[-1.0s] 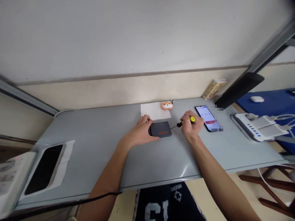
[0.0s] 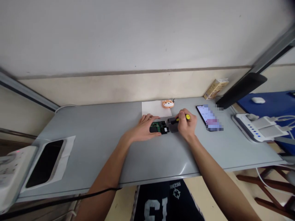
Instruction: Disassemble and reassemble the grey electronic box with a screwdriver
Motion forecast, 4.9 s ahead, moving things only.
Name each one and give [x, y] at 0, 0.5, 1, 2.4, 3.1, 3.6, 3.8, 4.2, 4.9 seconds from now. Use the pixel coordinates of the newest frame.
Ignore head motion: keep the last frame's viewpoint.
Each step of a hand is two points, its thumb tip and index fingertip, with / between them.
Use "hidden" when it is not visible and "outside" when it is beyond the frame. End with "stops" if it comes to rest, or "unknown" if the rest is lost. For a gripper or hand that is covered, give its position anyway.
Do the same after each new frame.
black and yellow screwdriver: [179, 119] [171, 114] [174, 107] [175, 108] [174, 110] [175, 107] [175, 108] [174, 107] [171, 106]
left hand: [161, 135]/[162, 120] [163, 133]/[163, 124] [162, 133]/[162, 128] stops
right hand: [181, 112]/[177, 121] [174, 108]/[174, 106] [178, 99]/[175, 104] [182, 99]/[178, 105] [179, 99]/[176, 107] [182, 97]/[176, 104] [180, 99]/[176, 106] [183, 97]/[175, 103] [178, 95]/[170, 102]

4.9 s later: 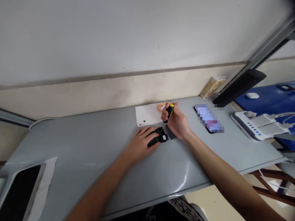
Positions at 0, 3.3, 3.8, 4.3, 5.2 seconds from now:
black and yellow screwdriver: [169, 112] [170, 119] [173, 122] [172, 123] [173, 118]
right hand: [177, 100]/[168, 108] [173, 110]/[169, 117] [178, 112]/[171, 118] [177, 112]/[172, 115] [180, 107]/[172, 112]

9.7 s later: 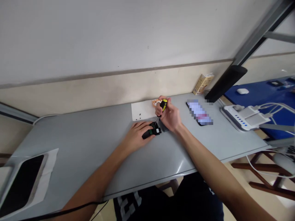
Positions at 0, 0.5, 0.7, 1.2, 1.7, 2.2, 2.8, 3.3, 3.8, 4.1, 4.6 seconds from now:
left hand: [153, 135]/[154, 130] [153, 135]/[154, 130] [153, 135]/[154, 130] [154, 135]/[154, 130] [153, 136]/[152, 123] [153, 134]/[153, 128] stops
right hand: [169, 96]/[161, 102] [165, 98]/[160, 105] [166, 98]/[163, 105] [166, 97]/[163, 103] [167, 99]/[164, 107] [165, 101]/[161, 109] [168, 97]/[161, 104] [165, 99]/[160, 104] [165, 99]/[162, 104] [166, 98]/[161, 102] [168, 96]/[163, 105]

